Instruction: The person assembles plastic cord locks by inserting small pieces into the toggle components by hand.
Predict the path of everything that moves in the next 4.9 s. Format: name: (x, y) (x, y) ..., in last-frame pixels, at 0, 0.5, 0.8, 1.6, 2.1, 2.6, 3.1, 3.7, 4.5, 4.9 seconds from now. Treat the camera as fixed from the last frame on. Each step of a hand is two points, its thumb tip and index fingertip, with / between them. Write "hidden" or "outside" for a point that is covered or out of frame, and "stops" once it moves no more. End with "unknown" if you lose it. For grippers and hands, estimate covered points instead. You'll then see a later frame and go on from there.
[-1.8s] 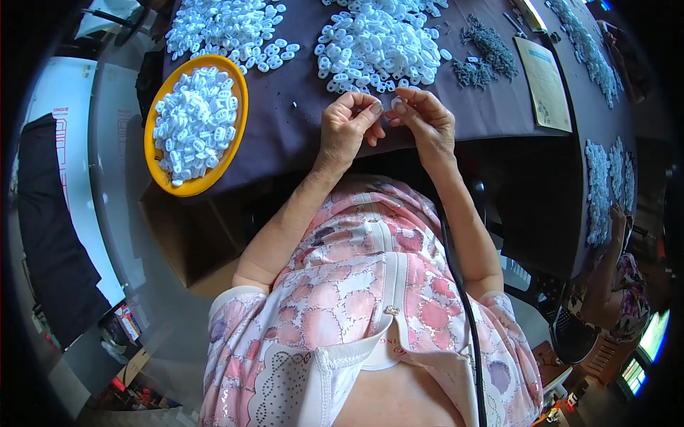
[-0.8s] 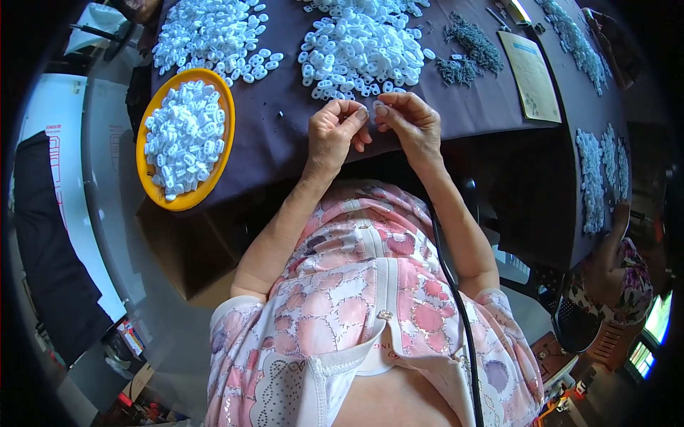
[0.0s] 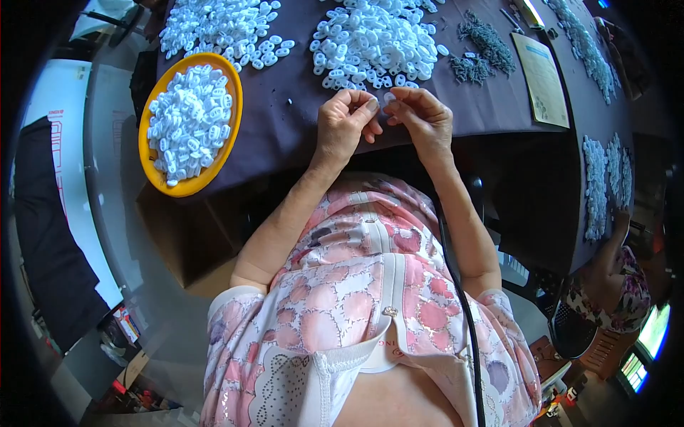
white oval cord lock shell: (389, 98) (385, 101) (384, 98) hidden hidden (387, 112) hidden hidden (384, 113) (384, 111)
left hand: (375, 102)/(376, 102) (377, 102)/(378, 103) (377, 101)/(379, 101) (382, 111)/(389, 108) (381, 107)/(386, 107) (382, 113)/(383, 111) (378, 115)/(384, 112) (375, 117)/(379, 117) (376, 107)/(376, 108) (376, 106)/(375, 115)
right hand: (393, 101)/(392, 92) (390, 104)/(389, 94) (388, 105)/(387, 94) (397, 118)/(393, 109) (395, 119)/(391, 112) (404, 120)/(398, 101) (393, 119)/(393, 115) (392, 121)/(391, 116) (389, 122)/(389, 110) (383, 125)/(386, 103)

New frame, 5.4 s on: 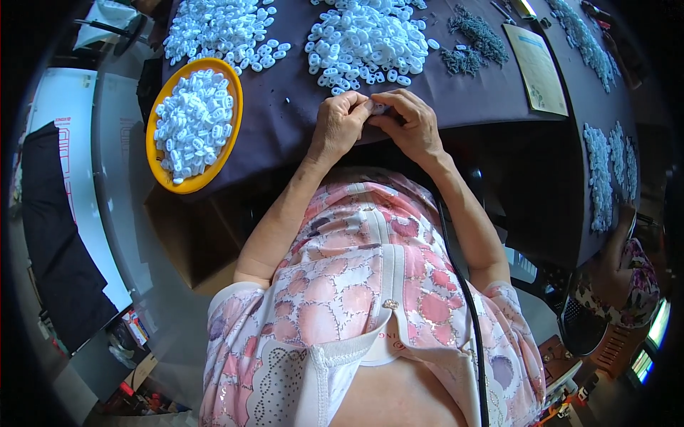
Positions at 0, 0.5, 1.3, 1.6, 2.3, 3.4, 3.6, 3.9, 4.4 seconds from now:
white oval cord lock shell: (378, 108) (376, 109) (312, 86) (220, 116) hidden hidden hidden hidden hidden
small metal spring: hidden hidden hidden hidden hidden (408, 84) (384, 100) stops
left hand: (371, 103)/(370, 111) (373, 104)/(371, 113) (303, 87)/(304, 92) (211, 114)/(216, 121) (318, 89)/(316, 87) (369, 79)/(372, 81) (374, 98)/(376, 99) (376, 100)/(381, 98) (376, 100)/(381, 103)
right hand: (376, 119)/(378, 99) (375, 117)/(380, 103) (452, 77)/(451, 75) (453, 71)/(457, 70) (447, 77)/(446, 71) (411, 89)/(410, 85) (391, 97)/(387, 95) (389, 101)/(387, 98) (387, 102)/(383, 97)

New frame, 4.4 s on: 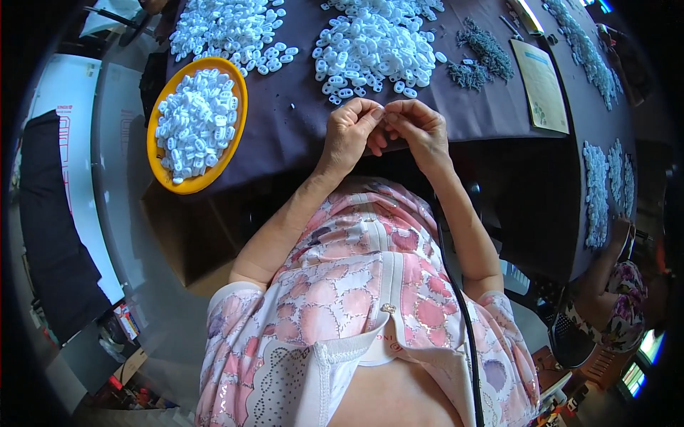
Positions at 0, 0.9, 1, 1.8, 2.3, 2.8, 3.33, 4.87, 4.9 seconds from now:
white oval cord lock shell: (410, 93) (410, 93) (410, 93) (410, 93) (410, 93) (410, 93) (410, 93) (384, 111) (383, 111)
right hand: (391, 114)/(388, 109) (392, 119)/(392, 114) (391, 119)/(392, 115) (390, 118)/(390, 111) (392, 121)/(391, 114) (391, 119)/(390, 113) (417, 104)/(415, 99) (392, 114)/(389, 106) (391, 114)/(387, 108)

